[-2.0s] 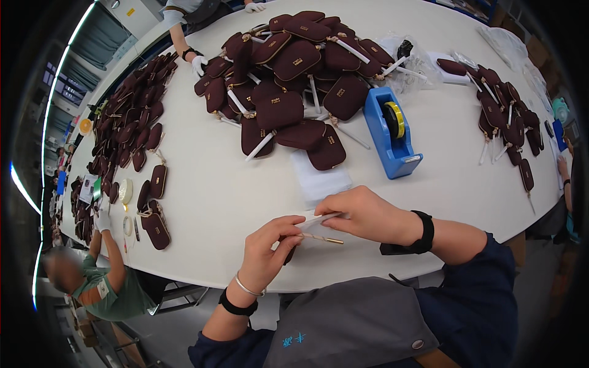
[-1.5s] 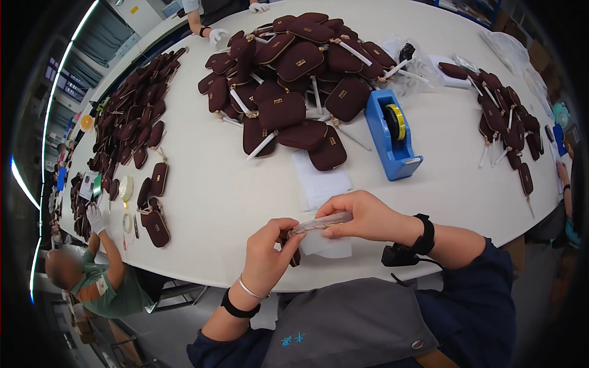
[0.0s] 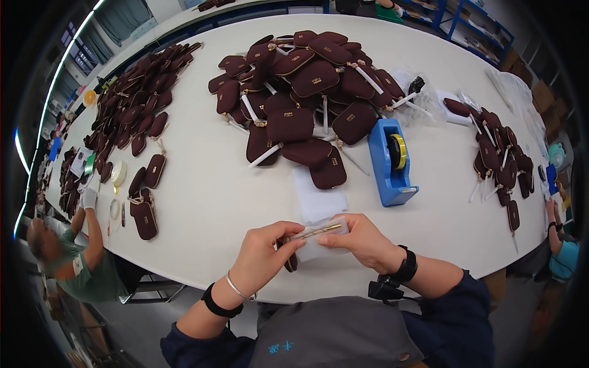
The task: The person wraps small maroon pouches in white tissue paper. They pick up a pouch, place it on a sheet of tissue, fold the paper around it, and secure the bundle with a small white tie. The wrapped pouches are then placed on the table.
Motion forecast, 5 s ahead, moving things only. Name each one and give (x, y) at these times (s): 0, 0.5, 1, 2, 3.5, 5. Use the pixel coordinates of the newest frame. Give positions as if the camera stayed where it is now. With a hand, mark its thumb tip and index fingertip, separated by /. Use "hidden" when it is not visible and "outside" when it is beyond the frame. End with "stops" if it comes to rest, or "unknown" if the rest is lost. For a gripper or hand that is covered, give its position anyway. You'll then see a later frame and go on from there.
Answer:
maroon zip pouch: (290, 259) (287, 262) (288, 263) hidden (276, 260) (264, 281)
white tissue sheet: (321, 239) (320, 244) (321, 247) (318, 244) (304, 240) (296, 241)
left hand: (302, 244)/(300, 231) (305, 248)/(304, 230) (308, 241)/(308, 237) (307, 241)/(311, 240) (296, 253)/(292, 251) (278, 256)/(281, 260)
right hand: (321, 237)/(317, 233) (322, 231)/(317, 230) (327, 232)/(325, 240) (333, 241)/(328, 237) (324, 242)/(324, 241) (309, 246)/(313, 239)

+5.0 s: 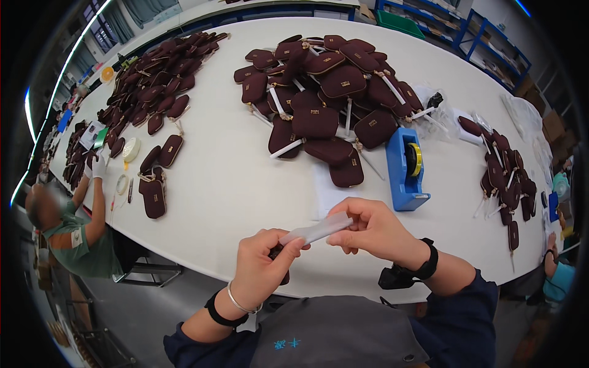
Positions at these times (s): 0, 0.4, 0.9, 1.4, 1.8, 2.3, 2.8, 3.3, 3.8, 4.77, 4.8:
maroon zip pouch: (281, 267) (282, 253) (294, 254) (285, 256) (289, 254) (295, 254) (300, 248) (313, 255) (317, 255) (326, 246) (327, 247)
white tissue sheet: (318, 230) (321, 236) (323, 240) (324, 250) (301, 243) (300, 242) (316, 245) (342, 250) (346, 253) (339, 257) (341, 258)
piece of clear tape: hidden hidden hidden hidden (422, 188) (419, 192) (394, 227) (352, 245) hidden hidden hidden
left hand: (298, 243)/(300, 248) (303, 247)/(302, 244) (305, 248)/(304, 249) (308, 255)/(310, 256) (297, 248)/(299, 253) (297, 248)/(298, 253) (314, 248)/(315, 251) (338, 253)/(335, 256) (344, 253)/(341, 256) (344, 260)/(342, 259) (344, 260)/(342, 259)
right hand: (331, 235)/(334, 230) (331, 238)/(331, 233) (337, 238)/(339, 239) (340, 245)/(340, 242) (423, 190)/(422, 192) (424, 191)/(423, 194) (401, 221)/(400, 225) (360, 243)/(353, 239) (363, 254)/(366, 239) (357, 257)/(354, 258) (358, 255)/(353, 258)

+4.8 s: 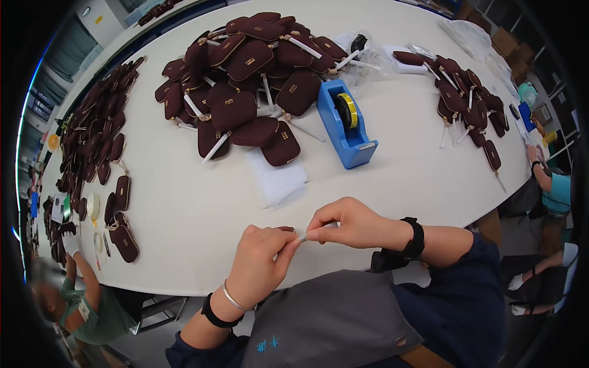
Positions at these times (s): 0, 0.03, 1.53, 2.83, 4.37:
maroon zip pouch: (283, 232) (285, 232) (253, 101) stops
white tissue sheet: (305, 237) (307, 237) (210, 107) stops
left hand: (297, 243)/(295, 243) (298, 244)/(296, 243) (222, 199)/(208, 181) (228, 225)/(217, 183) (215, 254)/(195, 228)
right hand: (310, 237)/(310, 237) (311, 233)/(310, 236) (414, 175)/(424, 152) (400, 231)/(417, 188) (419, 232)/(429, 185)

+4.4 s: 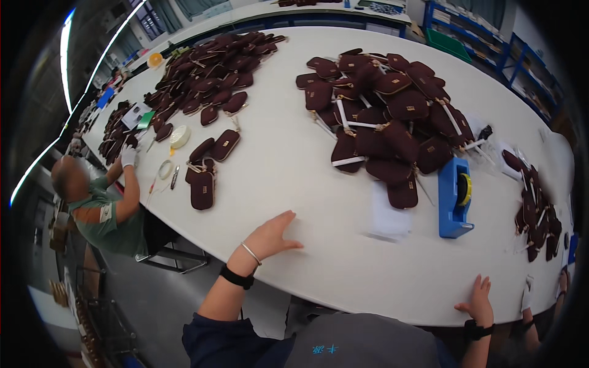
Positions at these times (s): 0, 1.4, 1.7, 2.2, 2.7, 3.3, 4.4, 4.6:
maroon zip pouch: (202, 190) (328, 263) (330, 265) (351, 273) (333, 283) (330, 281) (333, 283) (335, 287)
white tissue sheet: (390, 212) (385, 218) (384, 219) (392, 217) (373, 245) (377, 233) (384, 247) (379, 251)
left hand: (298, 248)/(290, 216) (343, 265)/(345, 251) (337, 257)/(342, 250) (341, 253)/(348, 248) (364, 236)/(351, 246) (366, 255)/(362, 252) (362, 271)/(361, 250) (365, 277)/(358, 237)
right hand: (456, 312)/(483, 277) (394, 228)/(402, 223) (392, 224)/(401, 224) (402, 223)/(408, 223) (377, 257)/(380, 250) (385, 234)/(382, 232) (396, 255)/(392, 249) (393, 259)/(389, 252)

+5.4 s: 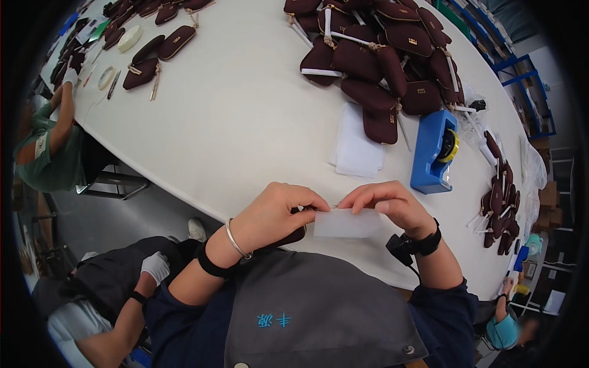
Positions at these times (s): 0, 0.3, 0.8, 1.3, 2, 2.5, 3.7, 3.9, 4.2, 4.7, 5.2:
maroon zip pouch: (283, 232) (264, 217) (256, 215) (257, 212) (260, 214) (291, 224) (288, 217) (288, 217) (288, 217) (290, 222) (289, 228)
white tissue sheet: (347, 223) (342, 230) (347, 223) (336, 202) (342, 206) (337, 210) (336, 205) stops
left hand: (315, 216)/(325, 208) (318, 217)/(325, 211) (308, 215)/(318, 205) (306, 212)/(318, 208) (315, 211)/(322, 203) (319, 214)/(326, 192) (314, 198)/(314, 183) (313, 200)/(315, 185) (314, 202)/(316, 185) (316, 206)/(320, 185) (317, 207)/(323, 184)
right hand: (369, 202)/(357, 208) (344, 220)/(341, 217) (348, 217)/(346, 211) (352, 205)/(351, 197) (343, 211)/(340, 199) (342, 211)/(345, 209) (344, 207)/(341, 192) (345, 197)/(344, 192) (346, 195)/(341, 192) (347, 193)/(341, 193) (343, 199)/(340, 198)

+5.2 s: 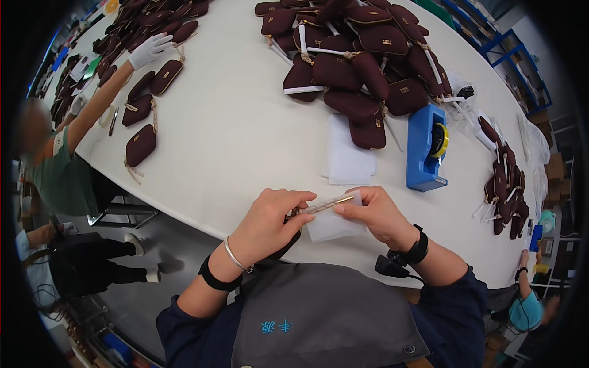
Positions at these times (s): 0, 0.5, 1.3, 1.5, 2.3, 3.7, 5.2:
maroon zip pouch: (286, 242) (279, 247) (280, 242) (282, 240) (290, 226) (280, 219) (299, 220)
white tissue sheet: (333, 215) (330, 217) (326, 211) (321, 204) (317, 200) (323, 207) (325, 202)
left hand: (311, 220)/(314, 197) (314, 211)/(313, 205) (310, 219)/(315, 205) (310, 224)/(310, 209) (294, 213)/(297, 208) (310, 216)/(310, 204) (303, 212)/(300, 214)
right hand: (336, 209)/(333, 208) (339, 205)/(333, 209) (338, 216)/(337, 209) (332, 212)/(334, 205) (337, 210)/(336, 209) (350, 210)/(356, 208) (445, 178)/(441, 180)

